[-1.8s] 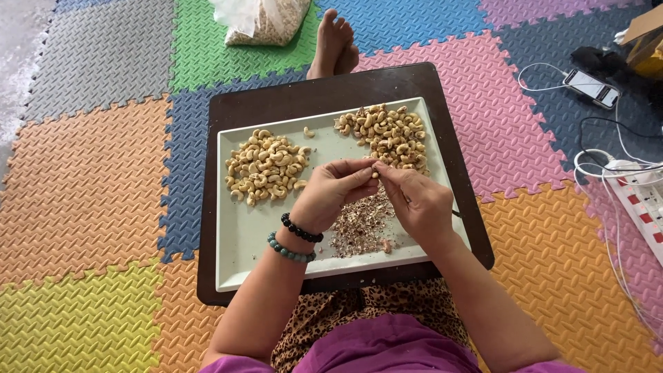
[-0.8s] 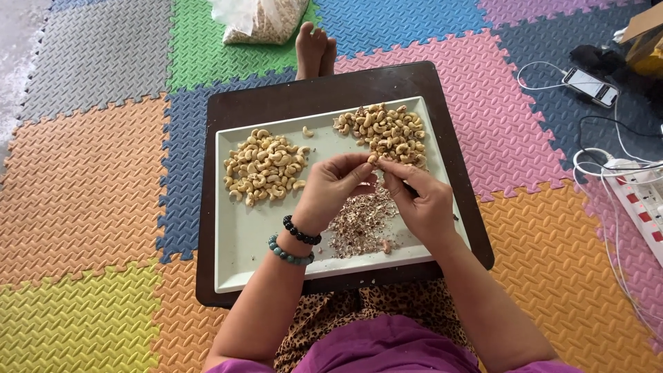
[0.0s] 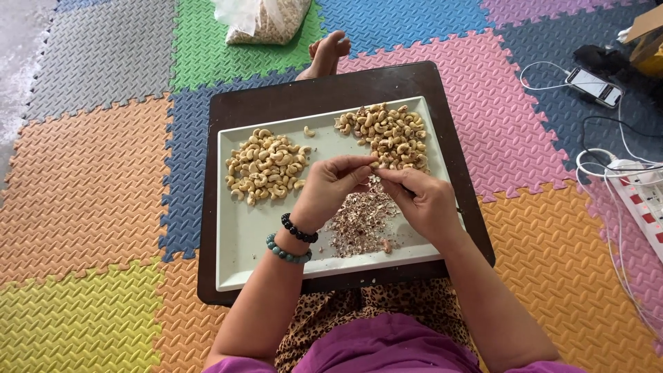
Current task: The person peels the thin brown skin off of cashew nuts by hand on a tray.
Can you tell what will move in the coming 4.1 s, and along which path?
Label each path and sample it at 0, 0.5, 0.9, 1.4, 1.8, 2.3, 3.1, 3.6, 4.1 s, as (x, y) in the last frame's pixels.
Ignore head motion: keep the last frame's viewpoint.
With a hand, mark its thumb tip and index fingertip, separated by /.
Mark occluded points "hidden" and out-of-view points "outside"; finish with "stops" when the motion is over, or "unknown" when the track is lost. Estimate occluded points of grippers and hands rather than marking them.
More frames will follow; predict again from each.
left hand: (367, 169)/(372, 158) (368, 168)/(370, 161) (372, 166)/(374, 158) (371, 163)/(378, 151) (375, 169)/(378, 153) (374, 171)/(377, 155) (375, 171)/(375, 158) (378, 176)/(378, 161) (373, 169)/(374, 152)
right hand: (381, 179)/(377, 171) (377, 177)/(375, 171) (387, 169)/(381, 163) (390, 171)/(389, 155) (385, 176)/(389, 154) (380, 176)/(386, 157) (387, 173)/(383, 160) (383, 173)/(378, 161) (379, 176)/(379, 165)

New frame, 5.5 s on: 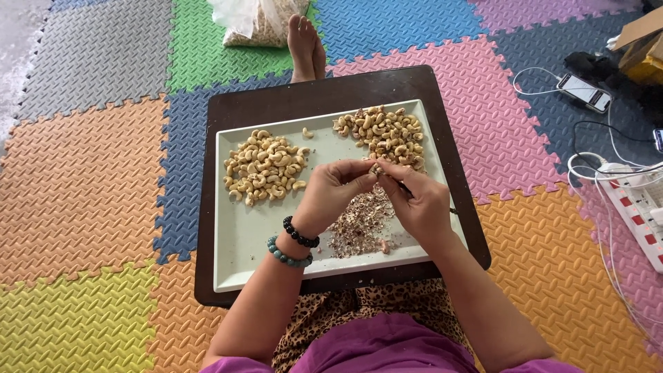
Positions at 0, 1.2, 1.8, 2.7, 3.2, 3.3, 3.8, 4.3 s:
small dark-handled peeling knife: (406, 189) (411, 191) (408, 192) (407, 192) (410, 194) (410, 194) (409, 193) (430, 186)
left hand: (374, 178)/(373, 163) (368, 172)/(373, 157) (373, 176)/(371, 163) (374, 176)/(370, 165) (369, 180)/(367, 174) (371, 182)/(366, 175) (370, 181)/(366, 174) (303, 146)/(302, 135)
right hand: (379, 176)/(380, 163) (386, 175)/(384, 161) (383, 176)/(381, 167) (379, 181)/(376, 167) (377, 182)/(371, 174) (379, 181)/(370, 173) (377, 179)/(372, 172) (415, 162)/(408, 155)

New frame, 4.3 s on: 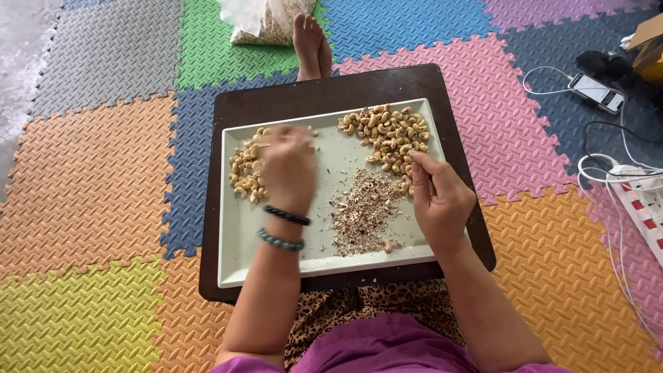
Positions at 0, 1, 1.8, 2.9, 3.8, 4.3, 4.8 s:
small dark-handled peeling knife: (433, 186) (414, 190) stops
left hand: (306, 145)/(305, 134) (376, 172)/(378, 159) (375, 172)/(376, 154) (388, 183)/(379, 158) (385, 179)/(378, 158) stops
right hand: (417, 163)/(411, 156) (391, 173)/(387, 164) (391, 176)/(388, 163) (386, 175)/(382, 166) (387, 175)/(385, 162) (388, 174)/(383, 167) (388, 174)/(385, 168)

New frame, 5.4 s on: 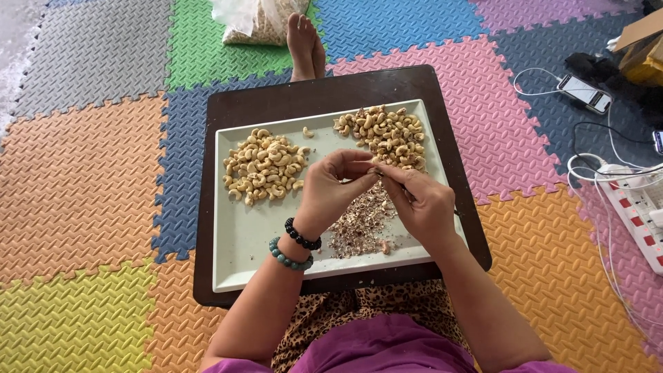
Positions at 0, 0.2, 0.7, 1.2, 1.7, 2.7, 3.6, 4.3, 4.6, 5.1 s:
small dark-handled peeling knife: (410, 193) (410, 193) (411, 190) (408, 193) (411, 189) (411, 192) (410, 191) (413, 189) (438, 184) (438, 183)
left hand: (379, 176)/(369, 153) (379, 179)/(369, 155) (379, 175)/(368, 150) (374, 177)/(365, 150) (379, 177)/(367, 146) (379, 174)/(371, 154) (379, 175)/(369, 148) (377, 178)/(368, 140) (285, 142)/(284, 124) (374, 163)/(394, 154)
right hand: (381, 176)/(379, 166) (380, 175)/(379, 166) (387, 176)/(384, 165) (380, 178)/(376, 172) (385, 174)/(381, 168) (386, 173)/(383, 166) (388, 172)/(383, 165) (392, 170)/(387, 166) (420, 161)/(417, 155) (420, 160)/(417, 154)

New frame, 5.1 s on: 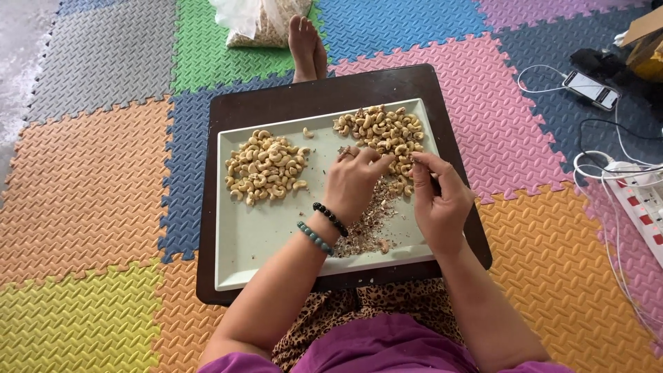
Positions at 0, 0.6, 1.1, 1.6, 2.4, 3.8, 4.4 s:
small dark-handled peeling knife: (435, 184) (412, 189) stops
left hand: (373, 165)/(394, 155) (367, 162)/(368, 151) (377, 175)/(375, 154) (381, 183)/(376, 159) (378, 177)/(376, 157) (377, 177)/(379, 161) (372, 177)/(379, 164)
right hand: (417, 162)/(414, 156) (386, 172)/(382, 161) (384, 177)/(380, 167) (385, 174)/(380, 169) stops

